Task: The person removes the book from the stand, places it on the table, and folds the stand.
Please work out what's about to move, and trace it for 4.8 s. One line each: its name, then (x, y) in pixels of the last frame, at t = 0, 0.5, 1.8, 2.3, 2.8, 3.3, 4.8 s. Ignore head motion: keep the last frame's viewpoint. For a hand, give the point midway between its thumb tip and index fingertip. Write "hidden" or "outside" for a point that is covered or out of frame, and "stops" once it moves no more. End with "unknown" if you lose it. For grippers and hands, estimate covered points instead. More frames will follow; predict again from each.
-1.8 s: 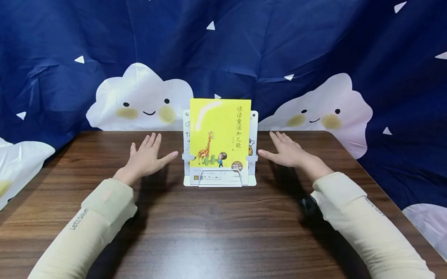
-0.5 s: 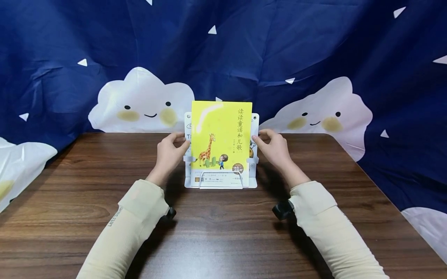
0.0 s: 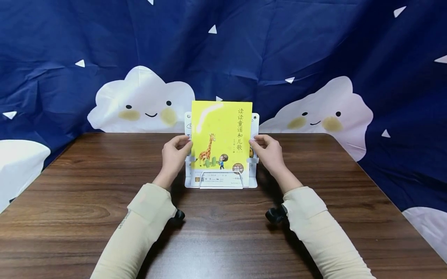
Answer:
yellow children's book: (221, 144) (221, 144) (220, 144) (220, 141) (221, 133) (222, 125) (230, 99)
left hand: (196, 139) (196, 139) (197, 140) (197, 139) (196, 132) (196, 125) (199, 103)
right hand: (257, 139) (254, 142) (254, 142) (253, 139) (255, 133) (259, 126) (272, 102)

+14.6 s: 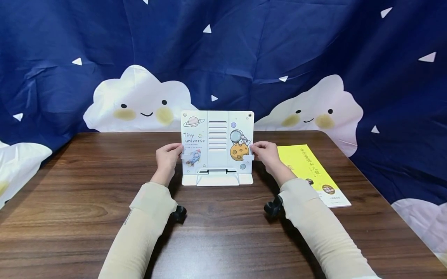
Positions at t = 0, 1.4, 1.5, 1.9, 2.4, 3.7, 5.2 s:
white folding book stand: (217, 147) (216, 151) (216, 151) (215, 152) (214, 154) (214, 157) (219, 162)
left hand: (188, 145) (188, 157) (188, 158) (190, 162) (191, 167) (205, 181) (230, 183)
right hand: (255, 146) (253, 142) (253, 142) (251, 140) (247, 138) (236, 134) (224, 131)

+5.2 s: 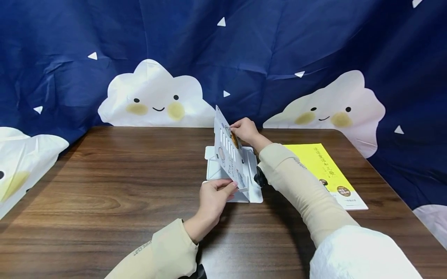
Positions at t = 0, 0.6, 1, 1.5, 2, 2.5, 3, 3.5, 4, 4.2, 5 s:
left hand: (242, 182) (247, 184) (250, 183) (254, 181) (256, 179) (258, 178) (252, 178) (230, 165) (214, 163) (213, 164) (217, 173)
right hand: (235, 128) (233, 129) (230, 130) (226, 131) (224, 131) (223, 132) (227, 125) (237, 123) (244, 131) (249, 136) (255, 164)

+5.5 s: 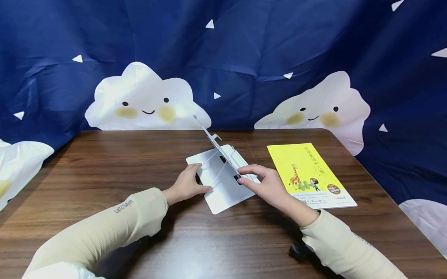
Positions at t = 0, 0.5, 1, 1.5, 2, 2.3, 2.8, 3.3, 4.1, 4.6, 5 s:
right hand: (243, 176) (245, 178) (251, 175) (258, 171) (262, 168) (262, 169) (262, 168) (262, 169) stops

